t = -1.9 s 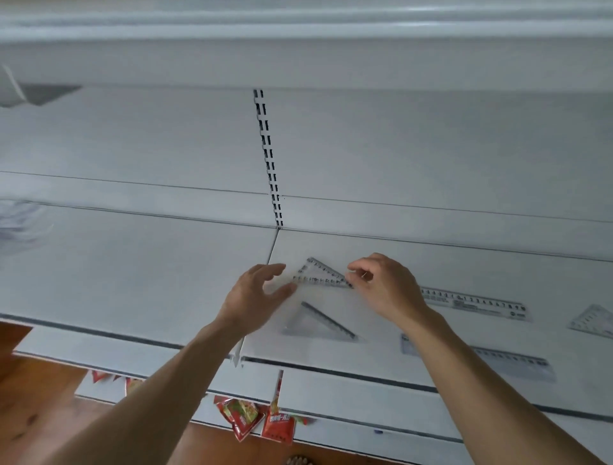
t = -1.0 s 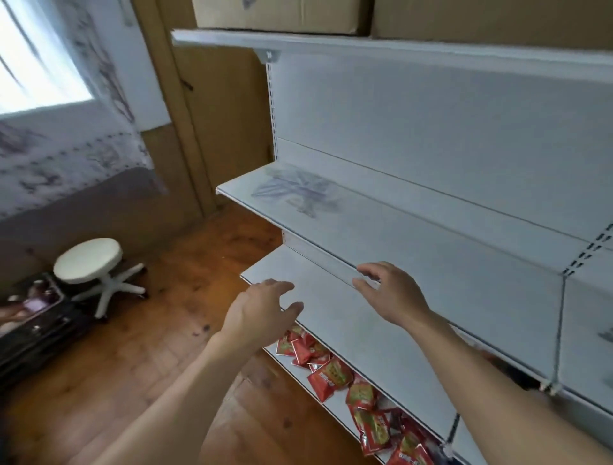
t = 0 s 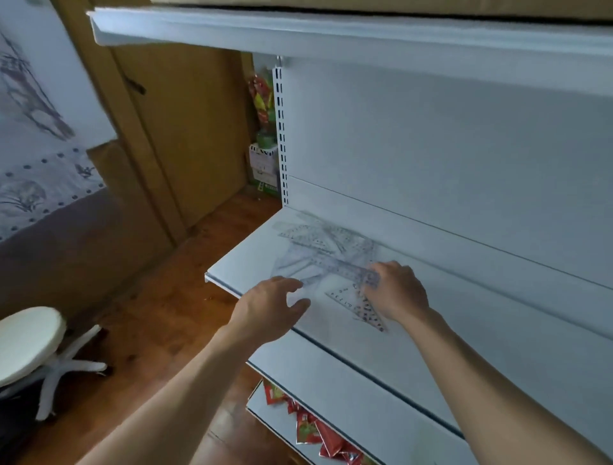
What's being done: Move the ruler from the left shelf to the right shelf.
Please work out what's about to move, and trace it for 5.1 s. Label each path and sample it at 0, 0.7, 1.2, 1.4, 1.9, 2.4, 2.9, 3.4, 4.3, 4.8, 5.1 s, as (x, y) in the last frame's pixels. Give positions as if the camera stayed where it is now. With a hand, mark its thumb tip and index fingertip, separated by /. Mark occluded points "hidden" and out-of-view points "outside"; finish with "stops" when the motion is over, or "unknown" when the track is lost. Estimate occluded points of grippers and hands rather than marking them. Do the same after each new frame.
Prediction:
clear straight ruler: (341, 268) (339, 247) (395, 293) (457, 355) hidden hidden hidden hidden outside outside outside
left hand: (310, 294)/(304, 276) (318, 262)/(322, 253) (397, 287)/(408, 289) (464, 338)/(479, 343) outside unknown
right hand: (366, 280)/(369, 266) (365, 273)/(368, 274) (406, 328)/(407, 324) (497, 394)/(497, 381) unknown

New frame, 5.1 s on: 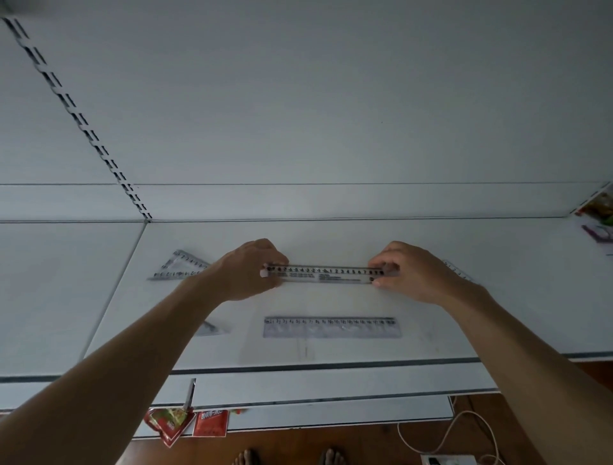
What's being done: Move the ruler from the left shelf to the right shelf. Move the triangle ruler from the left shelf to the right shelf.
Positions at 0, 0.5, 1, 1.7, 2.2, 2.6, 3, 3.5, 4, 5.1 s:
left hand: (281, 276)/(288, 260) (254, 277)/(248, 257) outside outside outside outside outside outside outside outside
right hand: (373, 280)/(368, 267) (328, 259)/(326, 250) (91, 332)/(97, 309) outside outside outside outside outside outside outside

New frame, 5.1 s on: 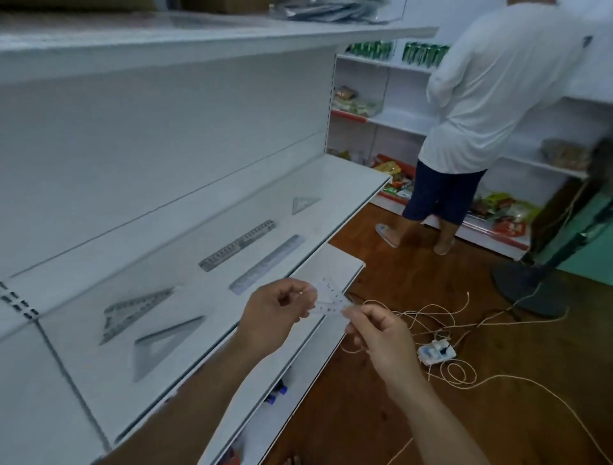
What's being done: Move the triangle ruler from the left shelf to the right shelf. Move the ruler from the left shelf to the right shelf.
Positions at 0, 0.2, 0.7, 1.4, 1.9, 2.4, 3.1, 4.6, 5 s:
small clear triangle ruler: (328, 298) (335, 251) (324, 204) (304, 201) stops
left hand: (313, 290)/(314, 295) (323, 245)/(323, 249) (314, 203)/(316, 206) (303, 201)/(290, 200) (300, 205)/(289, 203) (302, 203)/(288, 201) (259, 276)/(237, 275) unknown
right hand: (347, 309)/(342, 317) (353, 258)/(348, 262) (338, 212)/(335, 202) (319, 194)/(313, 196) (320, 194)/(312, 197) (319, 196)/(313, 197) (255, 233)/(241, 229) unknown

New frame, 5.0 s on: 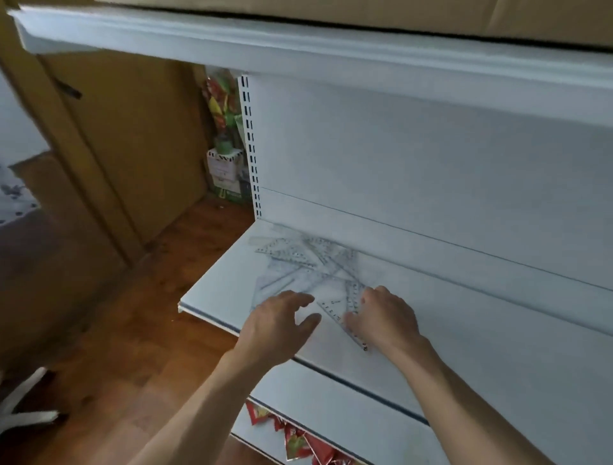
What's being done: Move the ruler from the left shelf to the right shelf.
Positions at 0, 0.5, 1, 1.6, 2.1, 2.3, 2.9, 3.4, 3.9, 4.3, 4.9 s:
clear straight ruler: (340, 268) (356, 282) (433, 310) outside hidden hidden hidden outside outside outside outside
left hand: (321, 310)/(315, 291) (326, 305)/(328, 291) (408, 315)/(411, 320) outside unknown
right hand: (346, 309)/(363, 300) (388, 306)/(387, 316) (482, 357)/(477, 349) outside unknown

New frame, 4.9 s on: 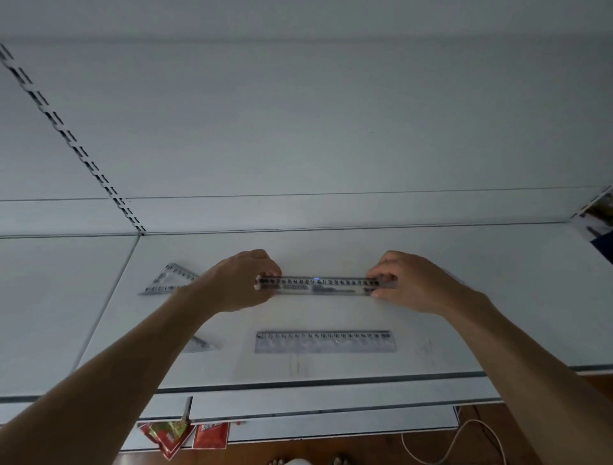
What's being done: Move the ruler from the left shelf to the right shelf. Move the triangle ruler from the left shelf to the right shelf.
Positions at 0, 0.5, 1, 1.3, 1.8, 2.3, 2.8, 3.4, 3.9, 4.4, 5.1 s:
clear straight ruler: (324, 284) (323, 285) (304, 288) stops
left hand: (275, 287)/(281, 276) (275, 287)/(283, 275) (278, 276)/(276, 258) (218, 322)/(212, 301) outside outside outside outside outside outside outside
right hand: (371, 290)/(365, 276) (373, 291)/(367, 278) (365, 274)/(363, 265) (288, 270)/(284, 259) outside outside outside outside outside outside outside

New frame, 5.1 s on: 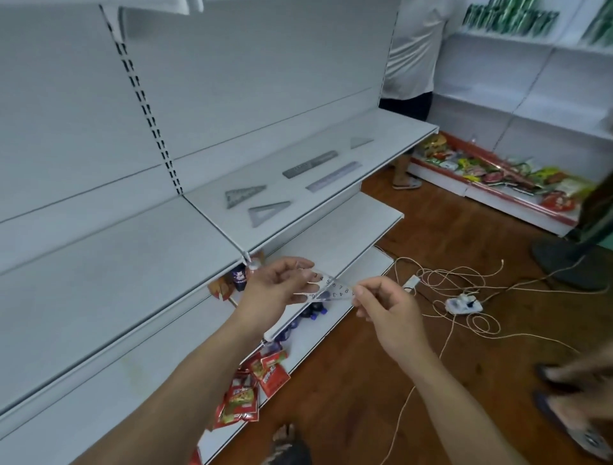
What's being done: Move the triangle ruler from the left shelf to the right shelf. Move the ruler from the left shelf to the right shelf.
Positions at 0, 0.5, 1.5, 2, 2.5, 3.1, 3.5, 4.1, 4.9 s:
long clear triangle ruler: (323, 288) (327, 199) (252, 184) (239, 189) (237, 199) (236, 200) (237, 199) hidden hidden
left hand: (308, 272)/(312, 265) (315, 184)/(318, 180) (259, 186)/(238, 171) (238, 186)/(224, 186) (230, 201)/(217, 199) (232, 202)/(219, 199) (233, 200)/(218, 199) (217, 229)/(199, 230) outside
right hand: (356, 289)/(352, 291) (350, 201)/(349, 192) (283, 167)/(280, 168) (266, 178)/(265, 176) (263, 186)/(260, 185) (262, 186)/(260, 184) (263, 186)/(261, 183) (228, 195)/(221, 197) outside

